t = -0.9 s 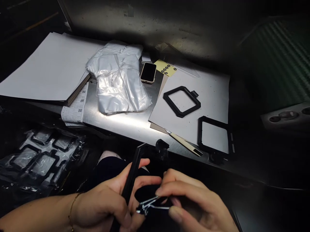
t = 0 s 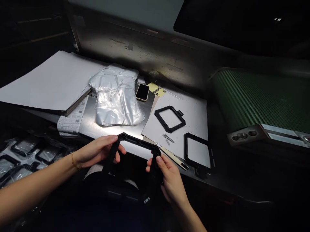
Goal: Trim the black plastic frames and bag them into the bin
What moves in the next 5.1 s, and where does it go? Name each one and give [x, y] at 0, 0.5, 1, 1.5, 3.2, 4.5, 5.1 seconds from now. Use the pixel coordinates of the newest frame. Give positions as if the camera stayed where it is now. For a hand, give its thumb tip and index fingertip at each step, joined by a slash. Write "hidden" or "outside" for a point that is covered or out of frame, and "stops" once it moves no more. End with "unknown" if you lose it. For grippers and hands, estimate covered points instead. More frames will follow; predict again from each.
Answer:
black plastic frame: [133, 169] [126, 173] [123, 176] [117, 177] [122, 175] [127, 175] [128, 177]
cream-handled trimming knife: [173, 158] [170, 156] [170, 152] [134, 167] hidden [146, 163] [143, 164]
left hand: [120, 135]/[124, 147] [112, 146]/[100, 170] [107, 152]/[94, 177] [110, 151]/[97, 179] [121, 153]/[110, 179] [126, 150]/[113, 174] [125, 151]/[113, 173]
right hand: [155, 156]/[148, 160] [164, 153]/[165, 150] [170, 157]/[166, 152] [137, 193]/[132, 161] unknown

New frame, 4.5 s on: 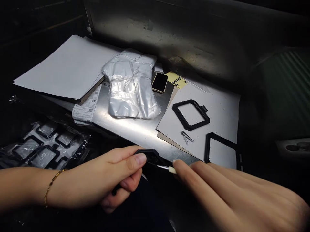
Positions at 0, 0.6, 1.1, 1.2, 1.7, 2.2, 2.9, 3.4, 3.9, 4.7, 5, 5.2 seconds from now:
black plastic frame: [151, 184] [151, 185] [144, 181] [143, 180] [145, 178] [149, 179] [148, 179] [149, 179] [150, 179] [141, 183] [133, 180] [126, 173]
cream-handled trimming knife: [174, 171] [168, 171] [172, 143] stops
left hand: [149, 152]/[132, 179] [145, 151]/[132, 177] [134, 142]/[122, 168] [134, 141]/[121, 170] [136, 145]/[126, 171] [141, 146]/[131, 173] [140, 145]/[131, 172] [143, 144]/[134, 169] [141, 143]/[131, 170] [131, 142]/[118, 169] [122, 152]/[126, 155] [108, 169]/[115, 162]
right hand: [190, 189]/[166, 173] [192, 183]/[181, 188] [168, 139]/[166, 135] [167, 137]/[165, 133] [152, 166]/[137, 159] [152, 167]/[142, 158] [157, 162]/[150, 158] [149, 154]/[146, 156] [168, 164]/[160, 163] [188, 182]/[176, 181] [157, 194]/[154, 198] [143, 175]/[147, 183]

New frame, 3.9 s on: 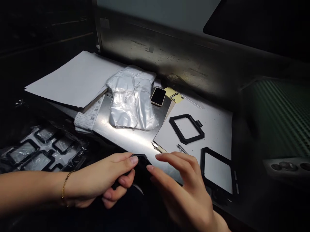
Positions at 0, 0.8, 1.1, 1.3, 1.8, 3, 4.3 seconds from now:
black plastic frame: [144, 188] [136, 192] [129, 190] [123, 183] [80, 161] [92, 166] [30, 196]
clear plastic bag: hidden hidden hidden hidden [126, 103] [114, 162] [34, 191]
left hand: [138, 154]/[128, 178] [129, 152]/[117, 178] [120, 162]/[124, 165] [107, 177]/[113, 171] [67, 153]/[61, 164] [85, 165]/[87, 159] [11, 186]/outside
right hand: [161, 175]/[154, 174] [180, 194]/[169, 192] [151, 206]/[148, 210] [139, 186]/[142, 194] [125, 115]/[126, 111] [141, 151]/[136, 155] unknown

